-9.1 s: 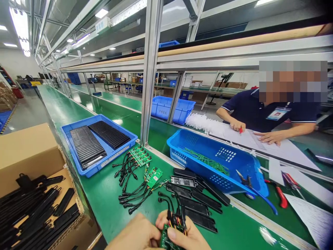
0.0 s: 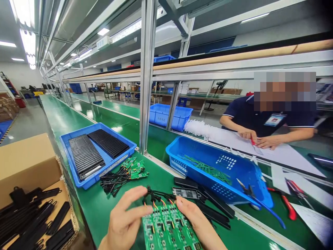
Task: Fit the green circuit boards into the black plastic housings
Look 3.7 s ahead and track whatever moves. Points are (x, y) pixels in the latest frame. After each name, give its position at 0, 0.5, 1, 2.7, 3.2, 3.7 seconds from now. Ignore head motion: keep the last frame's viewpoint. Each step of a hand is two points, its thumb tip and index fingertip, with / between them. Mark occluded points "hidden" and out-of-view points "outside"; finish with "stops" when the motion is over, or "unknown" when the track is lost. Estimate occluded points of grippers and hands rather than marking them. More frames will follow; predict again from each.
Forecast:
panel of green circuit boards with cables: (169, 229) (163, 237) (163, 236) (168, 238) (169, 241) (168, 242)
left hand: (139, 211)/(151, 208) (153, 235)/(152, 211) (150, 235)/(154, 229) unknown

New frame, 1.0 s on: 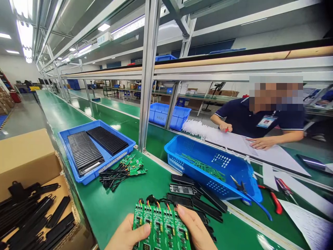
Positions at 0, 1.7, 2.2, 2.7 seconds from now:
panel of green circuit boards with cables: (160, 228) (165, 230) (166, 233) (166, 233)
right hand: (177, 207)/(175, 220) (173, 209)/(169, 224) (170, 218)/(166, 221) (171, 217)/(161, 218)

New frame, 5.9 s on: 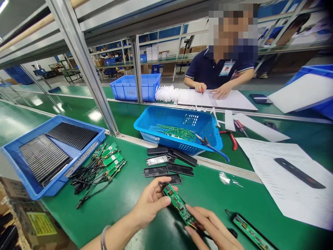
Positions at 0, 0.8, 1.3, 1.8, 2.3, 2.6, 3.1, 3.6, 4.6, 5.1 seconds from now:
narrow green circuit board with cable: (178, 204) (172, 205) (173, 206) (169, 198) (169, 199) (168, 198) (167, 211) (172, 226) (171, 228) (169, 209)
black plastic housing: (175, 207) (171, 207) (172, 207) (169, 199) (169, 200) (168, 200) (169, 212) (173, 227) (172, 229) (171, 210)
left hand: (173, 200)/(170, 179) (179, 204)/(164, 175) (179, 203)/(165, 180) (172, 194)/(161, 176) (172, 195)/(162, 175) (173, 197)/(163, 177) (175, 211)/(171, 181) (178, 230)/(184, 195) (175, 229)/(186, 200) (174, 208)/(170, 184)

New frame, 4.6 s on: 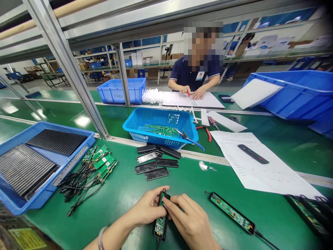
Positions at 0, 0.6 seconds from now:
narrow green circuit board with cable: (161, 215) (160, 199)
black plastic housing: (162, 217) (161, 200)
left hand: (165, 215)/(173, 189) (163, 198)/(159, 178)
right hand: (172, 205)/(163, 201) (199, 170)/(198, 174)

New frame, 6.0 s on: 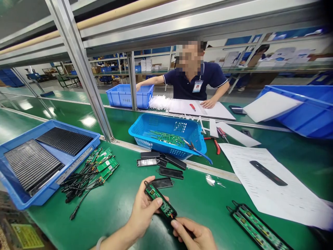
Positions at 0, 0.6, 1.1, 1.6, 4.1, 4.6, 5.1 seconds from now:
narrow green circuit board with cable: (160, 201) (164, 224) (165, 232) (163, 215) (237, 229) stops
black plastic housing: (160, 202) (165, 226) (166, 232) (164, 217) (237, 230) stops
black plastic housing: (161, 183) (161, 183) (161, 183) (161, 183) (168, 207) (169, 207) (165, 206)
left hand: (163, 197)/(153, 179) (168, 227)/(171, 197) (171, 234)/(178, 205) (169, 211)/(164, 189) (170, 206)/(166, 186) (169, 206)/(160, 179) (171, 204)/(158, 181)

